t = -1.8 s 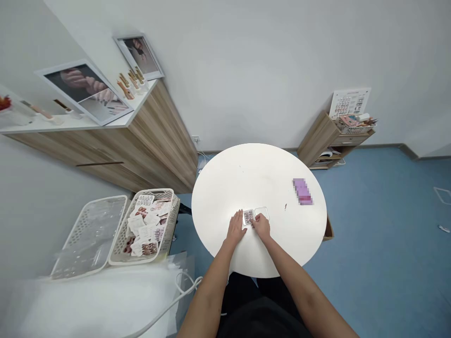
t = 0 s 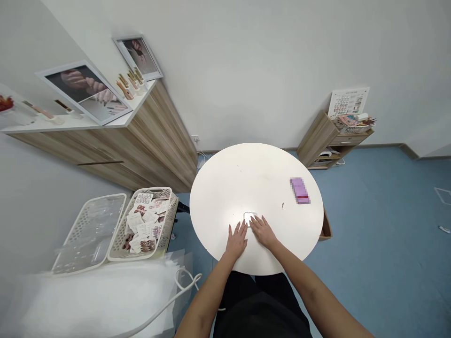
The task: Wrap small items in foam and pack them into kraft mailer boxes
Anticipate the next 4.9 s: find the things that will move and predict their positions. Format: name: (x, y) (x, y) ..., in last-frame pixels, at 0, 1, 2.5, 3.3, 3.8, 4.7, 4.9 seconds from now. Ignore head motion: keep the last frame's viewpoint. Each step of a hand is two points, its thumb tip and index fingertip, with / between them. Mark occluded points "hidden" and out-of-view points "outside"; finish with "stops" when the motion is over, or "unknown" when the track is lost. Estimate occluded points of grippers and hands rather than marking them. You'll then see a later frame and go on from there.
card of press-on nails: hidden (251, 197) (254, 199) (254, 199) (254, 199) (245, 204) (239, 224)
small clear plastic case: (249, 219) (252, 196) (254, 199) (254, 199) (254, 199) (245, 204) (239, 223)
white foam sheet: hidden hidden (91, 324) (220, 230) (233, 227) (238, 225) (239, 227)
left hand: (244, 239)/(250, 224) (251, 250)/(238, 223) (92, 331)/(102, 321) (238, 252)/(241, 237) (232, 251)/(238, 236) (227, 254)/(237, 239) (227, 256)/(237, 242)
right hand: (255, 230)/(248, 223) (256, 202)/(254, 194) (118, 302)/(125, 286) (240, 217)/(239, 217) (259, 224)/(258, 224) (248, 210)/(245, 197) (244, 227)/(236, 216)

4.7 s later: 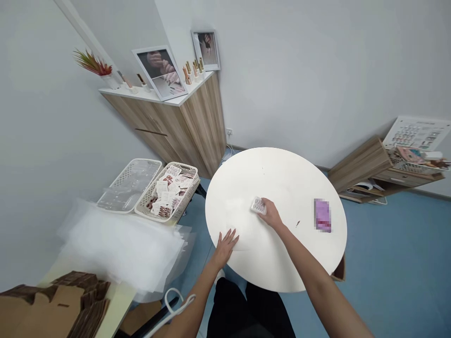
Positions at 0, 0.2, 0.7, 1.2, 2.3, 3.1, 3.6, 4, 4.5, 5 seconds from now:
card of press-on nails: (259, 206) (247, 223) hidden hidden hidden hidden hidden hidden hidden hidden
small clear plastic case: (259, 206) (247, 221) (245, 232) (246, 230) hidden hidden hidden hidden hidden hidden
white foam sheet: (245, 223) (246, 226) (245, 228) (247, 226) (247, 216) (246, 213) (245, 215) (240, 215) (238, 217) (245, 213)
left hand: (227, 247)/(240, 237) (226, 248)/(240, 239) (236, 246)/(238, 248) (233, 232)/(235, 229) (241, 225)/(245, 220) (240, 212)/(239, 205) (248, 231)/(251, 217) (244, 228)/(250, 218) (231, 222)/(226, 222) (246, 219)/(247, 213)
right hand: (260, 213)/(261, 199) (251, 228)/(247, 214) (248, 244)/(249, 227) (257, 231)/(257, 233) (253, 223)/(250, 221) (252, 211)/(255, 206) (261, 217)/(262, 217) (250, 219)/(249, 212) (241, 233)/(243, 217) (246, 232)/(242, 217)

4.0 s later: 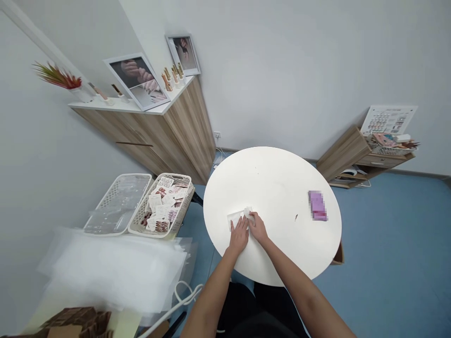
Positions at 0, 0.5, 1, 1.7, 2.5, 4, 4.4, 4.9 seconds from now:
white foam sheet: (240, 218) (240, 219) (245, 215) (250, 214) (259, 205) hidden (261, 203) (261, 203)
left hand: (246, 230)/(250, 219) (232, 226)/(228, 227) (247, 221)/(247, 214) (247, 220)/(252, 212) (249, 226)/(250, 216) outside outside outside
right hand: (251, 220)/(248, 214) (244, 236)/(244, 219) (249, 234)/(243, 219) (255, 219)/(249, 211) (263, 201)/(266, 198) outside outside outside

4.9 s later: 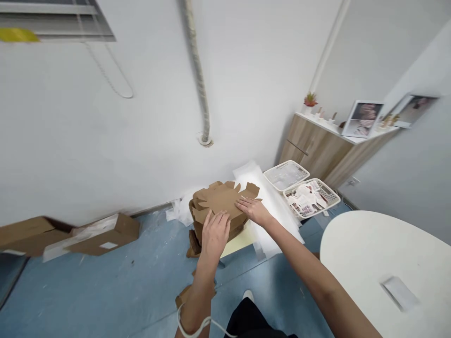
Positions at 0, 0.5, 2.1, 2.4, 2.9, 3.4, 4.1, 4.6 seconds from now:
kraft mailer box: (224, 202) (357, 235) (364, 270) stops
left hand: (227, 220)/(232, 217) (342, 262)/(356, 263) (359, 294)/(361, 302) (355, 296)/(357, 303) (354, 295)/(356, 304) (357, 297)/(375, 278) (360, 300)/(365, 269) unknown
right hand: (242, 208)/(235, 205) (372, 269)/(359, 252) (379, 299)/(374, 297) (396, 277)/(398, 274) (395, 278)/(389, 274) (391, 284)/(387, 278) (388, 301)/(378, 294) (385, 309)/(383, 315)

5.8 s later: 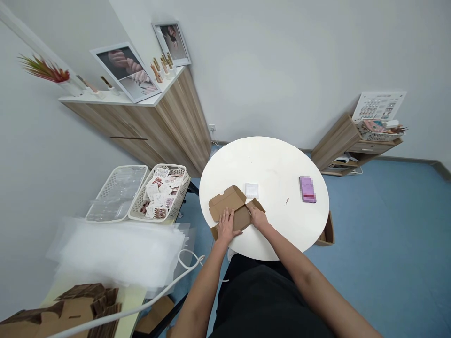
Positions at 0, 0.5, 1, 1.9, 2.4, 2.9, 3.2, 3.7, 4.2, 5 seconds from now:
right hand: (251, 215)/(247, 209) (265, 202)/(260, 209) (246, 215)/(250, 214) (243, 229)/(237, 206) stops

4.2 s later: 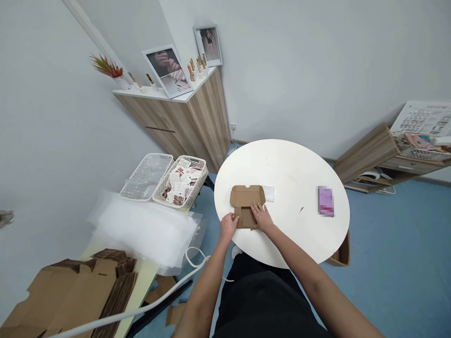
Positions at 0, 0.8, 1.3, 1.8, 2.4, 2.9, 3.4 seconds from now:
white foam sheet: (269, 193) (269, 193) (266, 192) (267, 189) (258, 208) stops
kraft mailer box: (247, 207) (245, 202) (241, 199) (243, 199) (257, 196) (260, 197) (260, 200)
left hand: (238, 217)/(236, 216) (246, 222)/(241, 203) (245, 218)/(235, 200) (246, 219)/(236, 199) (259, 219)/(252, 195) (250, 199)/(246, 189) (249, 188)/(246, 182)
right hand: (252, 229)/(249, 205) (252, 229)/(248, 203) (268, 191)/(275, 187) (267, 190)/(275, 187) (259, 210)/(263, 204) (275, 191)/(277, 193) (273, 186)/(272, 182)

